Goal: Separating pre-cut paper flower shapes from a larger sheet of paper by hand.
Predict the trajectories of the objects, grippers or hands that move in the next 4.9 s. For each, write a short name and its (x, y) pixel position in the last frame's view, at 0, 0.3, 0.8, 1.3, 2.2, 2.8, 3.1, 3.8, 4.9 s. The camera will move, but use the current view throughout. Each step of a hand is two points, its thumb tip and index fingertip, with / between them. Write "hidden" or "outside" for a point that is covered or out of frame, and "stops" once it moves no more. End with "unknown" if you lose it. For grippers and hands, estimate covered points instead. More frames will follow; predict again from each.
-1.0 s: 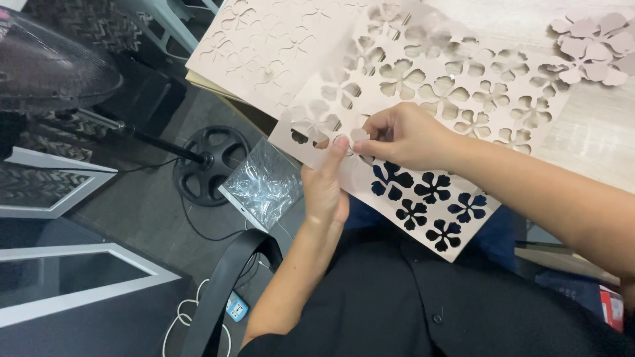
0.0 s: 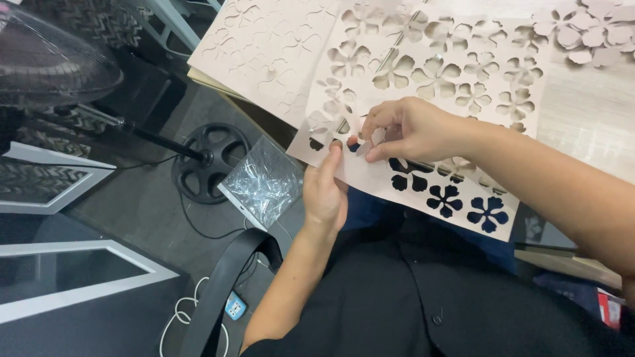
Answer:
pale pink paper sheet with flower-shaped holes: (422, 111) (425, 110) (418, 114) (420, 113) (429, 124) (415, 122) (408, 129) (404, 130) (418, 156)
pink paper flower cutout: (369, 143) (373, 143) (367, 152) (368, 138) (381, 153) outside outside outside outside
pink paper flower cutout: hidden hidden hidden hidden (383, 103) (371, 114) (364, 119) (355, 129) (383, 164)
left hand: (336, 144)/(343, 140) (344, 148)/(347, 146) (351, 153)/(338, 153) (369, 165)/(350, 141) (390, 178)/(360, 143) (349, 169)/(340, 151) (331, 169)/(321, 151) (317, 179)/(298, 142) (353, 165)/(341, 160)
right hand: (366, 162)/(366, 154) (370, 157)/(373, 152) (365, 169)/(371, 152) (367, 162)/(365, 141) (364, 176)/(352, 153) outside/(633, 1) outside (476, 81)/(463, 55) (386, 151)/(385, 136)

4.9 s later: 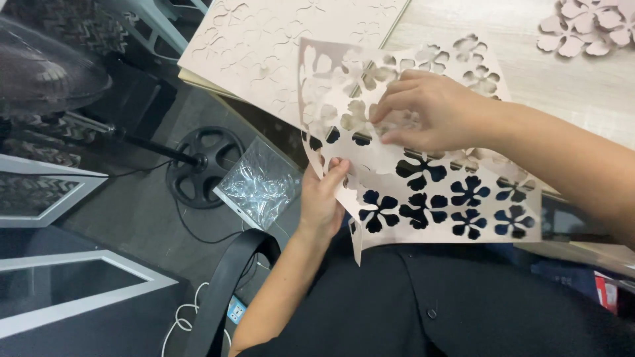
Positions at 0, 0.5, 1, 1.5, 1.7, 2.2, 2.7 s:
pale pink paper sheet with flower-shaped holes: (412, 147) (414, 144) (418, 142) (425, 137) (421, 136) (419, 137) (397, 116)
pink paper flower cutout: (378, 157) (380, 152) (384, 150) (382, 140) (381, 141) (375, 149) (387, 152)
left hand: (348, 158)/(336, 154) (378, 160)/(356, 152) (379, 157)/(358, 148) (396, 156)/(372, 141) (395, 165)/(369, 146) (385, 161)/(366, 145) (378, 151)/(360, 131)
right hand: (380, 144)/(379, 128) (367, 142)/(384, 136) (368, 141)/(385, 140) (372, 133)/(391, 134) (372, 131)/(390, 131) (371, 131)/(386, 126) (391, 157)/(396, 147)

